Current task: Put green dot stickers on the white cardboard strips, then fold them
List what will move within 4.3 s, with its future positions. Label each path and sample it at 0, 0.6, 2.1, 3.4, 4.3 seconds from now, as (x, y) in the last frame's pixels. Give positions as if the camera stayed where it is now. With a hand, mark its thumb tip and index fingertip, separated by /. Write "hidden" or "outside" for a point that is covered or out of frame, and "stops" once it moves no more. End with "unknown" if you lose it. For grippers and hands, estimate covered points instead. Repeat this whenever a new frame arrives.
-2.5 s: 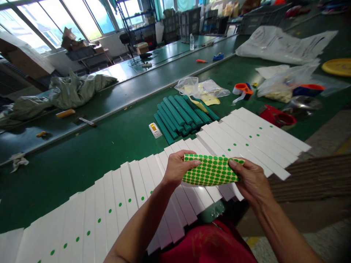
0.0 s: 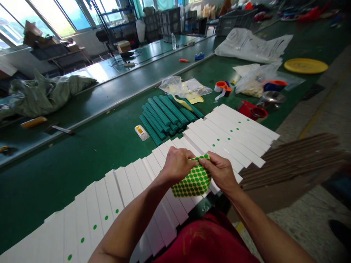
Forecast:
sheet of green dot stickers: (192, 179) (191, 191) (198, 205) (213, 214) (202, 206)
left hand: (198, 161)/(197, 163) (196, 157)/(197, 152) (177, 157)/(177, 158) (187, 163)/(187, 162) (195, 171)/(195, 171)
right hand: (201, 159)/(206, 169) (199, 159)/(197, 164) (202, 171)/(206, 179) (207, 174)/(205, 177) (198, 173)/(197, 174)

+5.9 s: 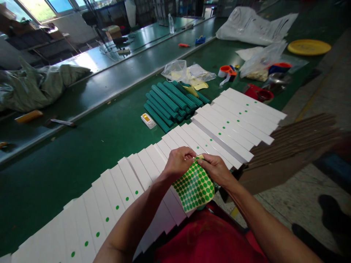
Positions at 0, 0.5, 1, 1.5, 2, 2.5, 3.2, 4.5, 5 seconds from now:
sheet of green dot stickers: (194, 186) (197, 190) (194, 191) (200, 189) (197, 190) (192, 189) (193, 191) (187, 196) (193, 201)
left hand: (191, 160)/(196, 158) (196, 158)/(198, 161) (189, 154)/(190, 154) (189, 151)/(187, 148) (199, 162)/(201, 163) (188, 158)/(190, 159) (185, 158)/(183, 162) (178, 165)/(180, 167) (175, 160)/(176, 164)
right hand: (197, 161)/(201, 168) (198, 162)/(202, 169) (202, 167)/(202, 171) (207, 166)/(207, 170) (204, 164)/(204, 170) (200, 167)/(202, 171) (200, 167)/(201, 172) (193, 171)/(195, 176) (195, 174)/(197, 177)

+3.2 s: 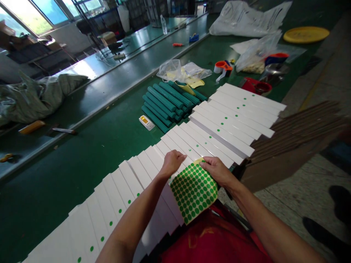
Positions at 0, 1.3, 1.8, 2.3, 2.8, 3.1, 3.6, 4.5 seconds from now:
sheet of green dot stickers: (194, 190) (188, 195) (194, 200) (215, 225) (193, 252) (179, 246) (214, 197) (212, 185)
bunch of white cardboard strips: (190, 151) (190, 151) (190, 151) (190, 151) (174, 168) (176, 167) (200, 150) (169, 171)
left hand: (185, 157)/(183, 161) (178, 164)/(180, 166) (175, 160)/(176, 163) (161, 149)/(153, 143) (154, 152)/(148, 147) (153, 151)/(147, 149) (183, 130)/(177, 130) (202, 175)/(200, 158)
right hand: (199, 165)/(201, 170) (193, 170)/(195, 174) (195, 172)/(197, 176) (208, 193)/(205, 195) (187, 224)/(181, 227) (187, 216)/(184, 218) (230, 181)/(228, 181) (229, 170)/(223, 168)

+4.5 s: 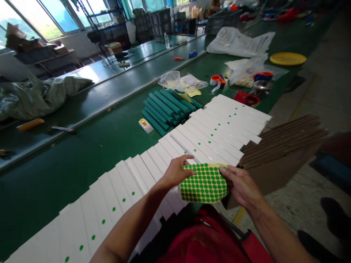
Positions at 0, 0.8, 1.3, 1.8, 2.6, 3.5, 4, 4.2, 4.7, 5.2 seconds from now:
sheet of green dot stickers: (203, 183) (167, 200) (166, 201) (166, 204) (169, 212) (171, 207) (169, 207) (169, 209) (170, 211) (170, 207)
left hand: (195, 174)/(194, 158) (167, 185)/(167, 179) (167, 181)/(169, 174) (166, 178)/(170, 178) (165, 173)/(166, 174) (166, 185)/(169, 183) (164, 184)/(167, 185) (160, 180)/(162, 181) (156, 177)/(158, 180) (161, 190)/(163, 187)
right hand: (218, 168)/(214, 168) (170, 181)/(173, 186) (170, 179)/(170, 183) (170, 180)/(172, 186) (173, 188)/(176, 192) (173, 183)/(175, 188) (171, 184)/(175, 188) stops

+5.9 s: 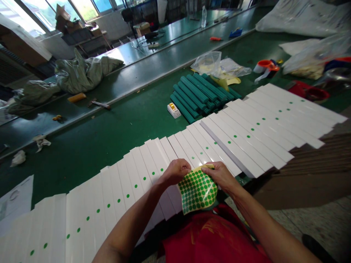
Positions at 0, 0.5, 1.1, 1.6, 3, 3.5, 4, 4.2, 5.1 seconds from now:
sheet of green dot stickers: (198, 190) (204, 197) (202, 209) (174, 243) (217, 190) (220, 195) (210, 210) (208, 200) (189, 204)
bunch of white cardboard strips: (201, 153) (201, 153) (201, 153) (201, 153) (205, 147) (205, 147) (206, 147) (207, 147) (197, 155)
left hand: (187, 170)/(190, 172) (175, 163)/(177, 167) (176, 162)/(170, 155) (150, 141)/(145, 139) (185, 126)/(180, 126) unknown
right hand: (201, 169)/(205, 175) (205, 174)/(204, 178) (202, 184)/(197, 186) (177, 213)/(172, 215) (224, 184)/(218, 180) (228, 190)/(223, 184) (219, 196)/(213, 192) (218, 191)/(213, 186) (195, 188)/(194, 181)

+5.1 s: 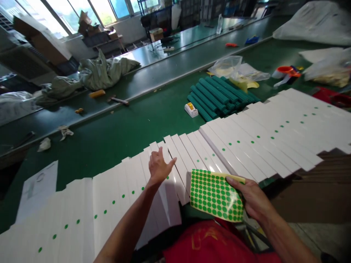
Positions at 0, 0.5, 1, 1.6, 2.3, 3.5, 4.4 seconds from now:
sheet of green dot stickers: (216, 195) (218, 205) (226, 196) (197, 184) (192, 181) (191, 198) (200, 205)
left hand: (173, 158)/(161, 147) (192, 162)/(178, 147) (203, 145)/(204, 147) (185, 177)/(182, 154) (184, 175)/(180, 152) (185, 173)/(187, 176) (185, 158)/(187, 162)
right hand: (223, 180)/(220, 175) (229, 184)/(222, 182) (242, 181)/(237, 179) (204, 174)/(207, 160) (195, 170)/(196, 170) (186, 177)/(190, 183) (196, 184)/(195, 189)

